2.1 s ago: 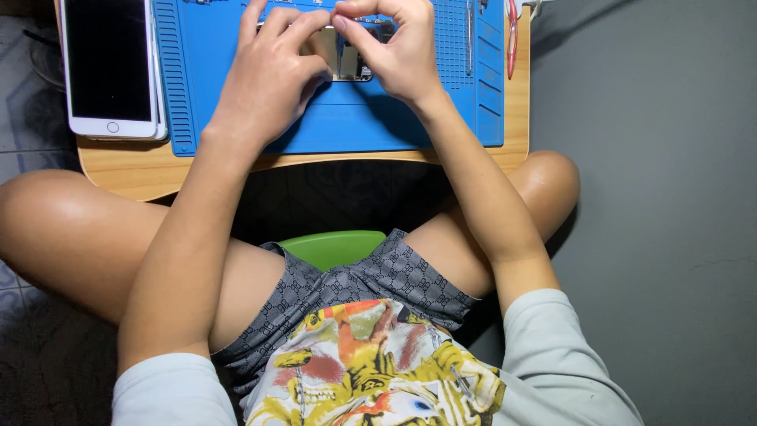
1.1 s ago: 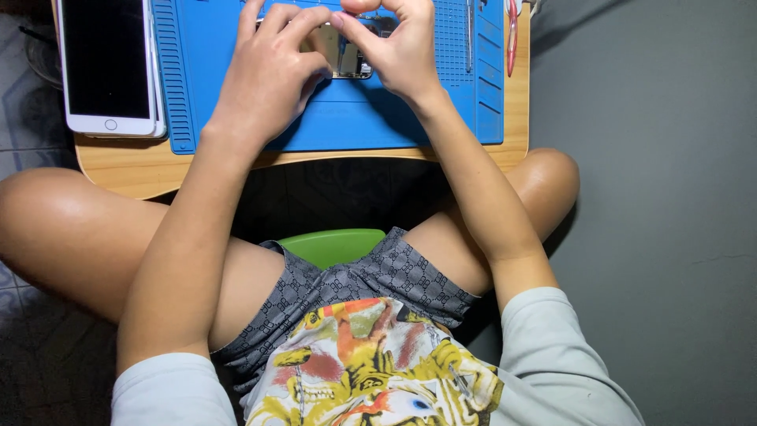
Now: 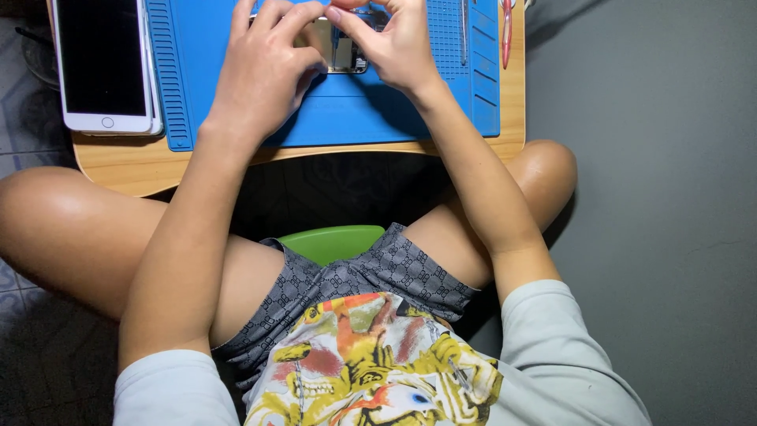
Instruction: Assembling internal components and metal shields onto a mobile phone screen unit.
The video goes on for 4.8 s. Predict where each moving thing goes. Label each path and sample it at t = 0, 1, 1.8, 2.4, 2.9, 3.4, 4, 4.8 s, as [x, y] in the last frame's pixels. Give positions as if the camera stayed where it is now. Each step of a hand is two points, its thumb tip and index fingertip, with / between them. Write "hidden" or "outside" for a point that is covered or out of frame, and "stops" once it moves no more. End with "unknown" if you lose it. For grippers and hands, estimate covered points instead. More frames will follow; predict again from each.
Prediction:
small blue screwdriver: [335, 39] [336, 38] [438, 59] hidden hidden hidden hidden hidden
left hand: [319, 62]/[320, 67] [319, 60]/[322, 64] [327, 64]/[329, 68] [315, 59]/[314, 71] [308, 60]/[330, 50] [307, 60]/[326, 11] [307, 75]/[334, 28] [313, 77]/[334, 30]
right hand: [331, 10]/[334, 10] [327, 6]/[336, 9] [455, 15]/outside [360, 89]/[350, 68] [362, 94]/[345, 68] [350, 75]/[344, 68] [355, 83]/[360, 78] [358, 83]/[360, 77]

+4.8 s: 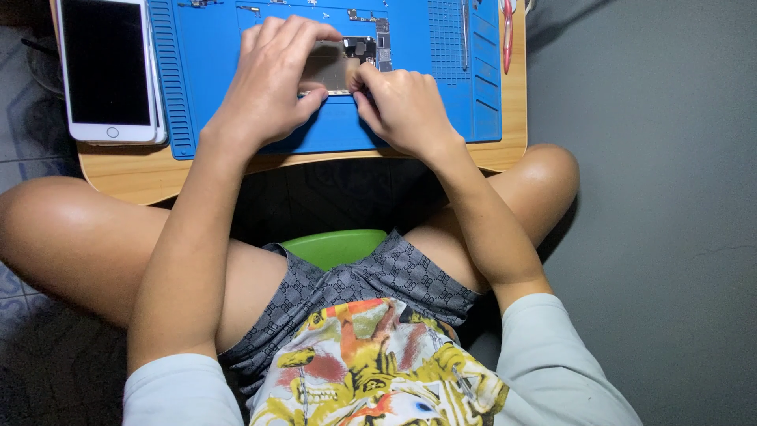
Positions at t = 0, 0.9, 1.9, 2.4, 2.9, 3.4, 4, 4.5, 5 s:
small blue screwdriver: hidden [427, 49] [445, 8] outside outside outside stops
curved metal tweezers: [464, 35] [464, 35] [464, 35] [464, 35] [464, 35] [466, 22] [468, 8] outside outside
left hand: [316, 87]/[337, 41] [336, 97]/[340, 90] [339, 92]/[348, 93] [341, 96]/[347, 96] [340, 95]/[345, 91] [342, 96]/[347, 97] [344, 96]/[343, 97] [342, 94]/[339, 99] [342, 91]/[335, 95]
right hand: [360, 92]/[362, 86] [420, 45]/[405, 20] [458, 20]/[457, 8] outside outside outside [471, 21]/[472, 28] outside outside

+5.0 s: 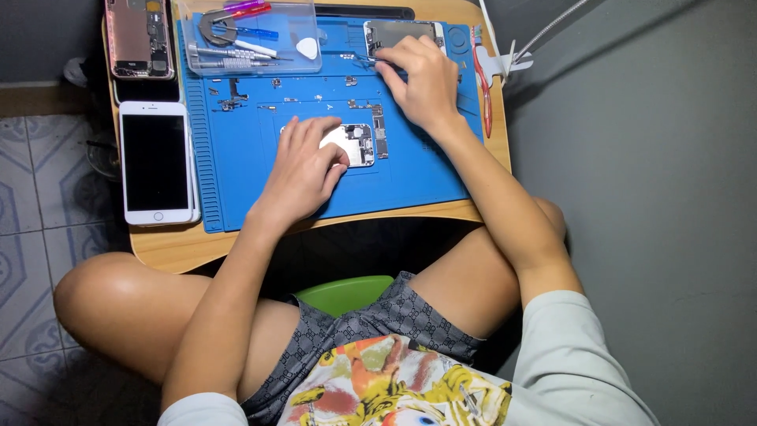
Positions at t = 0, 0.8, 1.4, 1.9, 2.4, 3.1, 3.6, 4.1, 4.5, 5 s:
curved metal tweezers: [381, 64] [375, 66] [377, 120] [366, 137] [370, 137] [376, 133] [372, 139] [366, 145] stops
small metal bracket: [348, 56] [349, 57] [351, 112] [341, 132] [343, 132] [338, 133] [341, 139] stops
left hand: [344, 164]/[339, 167] [345, 167]/[340, 167] [333, 131]/[338, 121] [333, 133]/[340, 125] [333, 135]/[342, 128] [334, 137]/[333, 123] [340, 144]/[338, 138] stops
right hand: [377, 61]/[378, 56] [379, 63]/[376, 60] [382, 119]/[381, 115] [373, 137]/[366, 136] [376, 134]/[369, 132] [383, 132]/[379, 131] [375, 139]/[375, 133] [375, 142]/[371, 139] stops

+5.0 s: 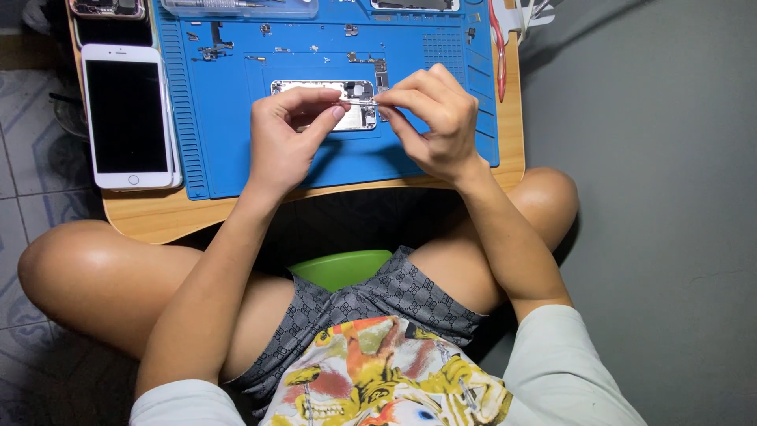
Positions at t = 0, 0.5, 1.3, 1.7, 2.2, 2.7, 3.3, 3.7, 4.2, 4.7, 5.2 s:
curved metal tweezers: [375, 103] [382, 150] [368, 117] [357, 126] [356, 126] [378, 108] [355, 118] stops
small metal bracket: [347, 102] [342, 137] [342, 115] [330, 124] [329, 126] [333, 115] stops
left hand: [344, 108]/[343, 96] [328, 138]/[321, 102] [322, 130]/[311, 124] [315, 128]/[316, 121] [317, 126]/[319, 120] [310, 108]/[311, 111] [319, 103]/[317, 119] [316, 105]/[313, 122] stops
right hand: [380, 99]/[379, 101] [398, 148]/[391, 149] [379, 114]/[374, 118] [364, 124]/[360, 126] [364, 125]/[362, 127] [385, 115]/[384, 107] [359, 123]/[355, 118] stops

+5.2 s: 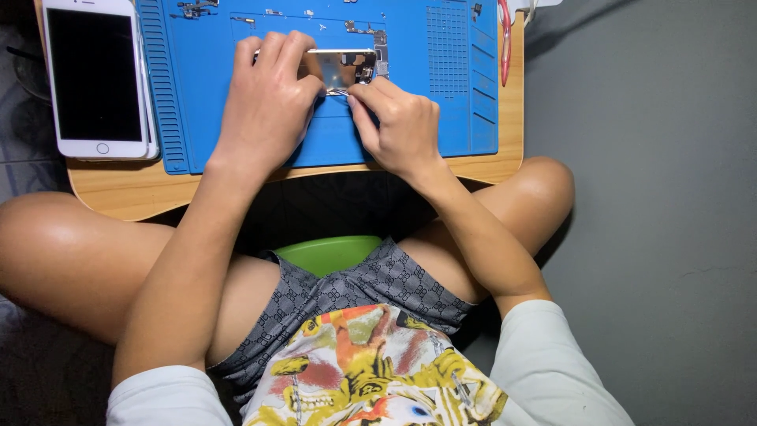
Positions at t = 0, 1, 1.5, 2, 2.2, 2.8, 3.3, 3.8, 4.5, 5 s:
curved metal tweezers: [347, 93] [347, 93] [345, 93] [348, 122] [346, 121] [345, 122] [343, 121] [344, 122] [342, 119] [353, 123]
left hand: [309, 77]/[303, 94] [304, 74]/[302, 90] [310, 74]/[306, 90] [309, 82]/[305, 93] [312, 80]/[308, 94] [295, 71]/[292, 88] [310, 84]/[302, 92] [309, 78]/[308, 90] [315, 79]/[309, 87] [305, 83]/[302, 97]
right hand: [353, 95]/[351, 95] [353, 92]/[352, 93] [352, 92]/[351, 91] [349, 126]/[331, 97] [346, 124]/[329, 96] [343, 124]/[332, 96] [344, 121]/[331, 93] [341, 123]/[329, 93] [343, 124]/[329, 92] [353, 123]/[338, 104]

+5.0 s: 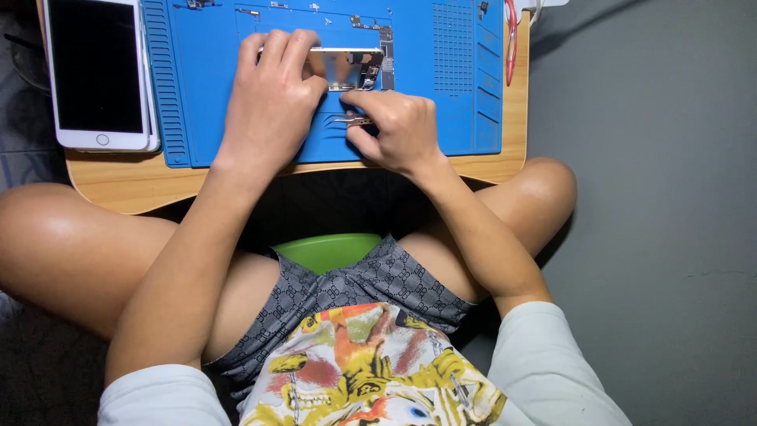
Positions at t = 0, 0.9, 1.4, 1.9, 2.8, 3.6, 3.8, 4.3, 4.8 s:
curved metal tweezers: [357, 120] [353, 91] [353, 88] [351, 89] [413, 48] outside outside stops
right hand: [357, 120]/[343, 100] [357, 93]/[356, 92] [357, 92]/[358, 90] [357, 88]/[360, 92] [421, 55]/[423, 39] outside outside outside outside

